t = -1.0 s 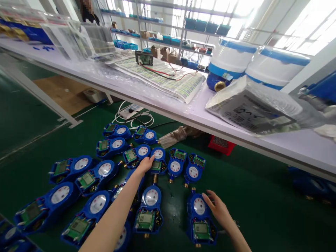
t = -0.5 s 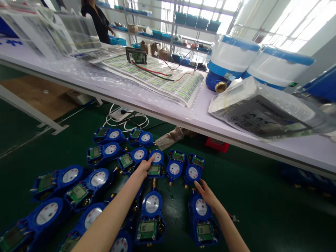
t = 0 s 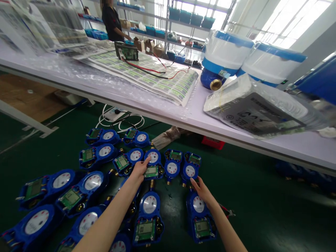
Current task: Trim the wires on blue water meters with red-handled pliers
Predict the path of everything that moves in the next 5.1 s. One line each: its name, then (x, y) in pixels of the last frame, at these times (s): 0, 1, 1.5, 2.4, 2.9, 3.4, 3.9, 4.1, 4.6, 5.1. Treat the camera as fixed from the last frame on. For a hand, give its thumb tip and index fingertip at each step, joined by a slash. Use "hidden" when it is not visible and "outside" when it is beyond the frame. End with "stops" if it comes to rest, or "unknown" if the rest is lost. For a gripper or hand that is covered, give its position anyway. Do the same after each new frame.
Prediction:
blue water meter: (153, 163) outside outside outside outside outside outside outside outside outside
blue water meter: (148, 217) (148, 217) (148, 217) (148, 217) (148, 217) (146, 219) (152, 214) (152, 194) (152, 170) (151, 166)
left hand: (152, 157)/(151, 161) outside unknown
right hand: (192, 178)/(196, 175) outside outside outside outside outside outside outside outside outside

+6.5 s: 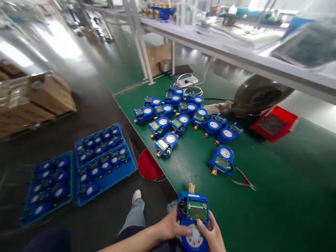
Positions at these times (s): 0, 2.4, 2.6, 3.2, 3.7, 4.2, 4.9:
blue water meter: (223, 159) (223, 159) (223, 159) (197, 157) (191, 139) stops
right hand: (197, 218)/(199, 207) (241, 195)/(237, 194) (244, 168)/(240, 168) (204, 154)/(201, 155) (195, 134)/(193, 137) (197, 134)/(193, 137) (208, 161)/(205, 162)

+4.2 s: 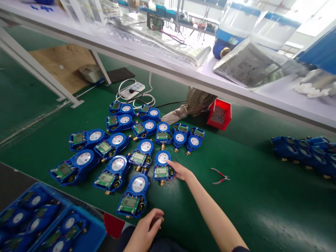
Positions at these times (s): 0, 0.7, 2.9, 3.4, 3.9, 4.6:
blue water meter: (196, 139) (196, 139) (195, 139) (197, 166) (193, 200) (186, 200)
left hand: (162, 218)/(164, 216) (171, 224)/(174, 223) unknown
right hand: (168, 161)/(165, 164) (190, 181)/(187, 181) (200, 141)/(199, 142) (200, 166)/(198, 166) (207, 214)/(203, 210) (184, 133)/(184, 135)

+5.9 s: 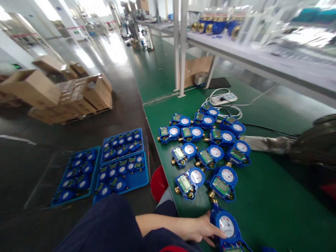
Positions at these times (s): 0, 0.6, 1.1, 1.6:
blue water meter: (229, 234) (231, 244) (213, 239) (207, 234)
left hand: (227, 240)/(220, 217) (228, 237)/(220, 219) (211, 230)/(201, 212) (208, 225)/(199, 209)

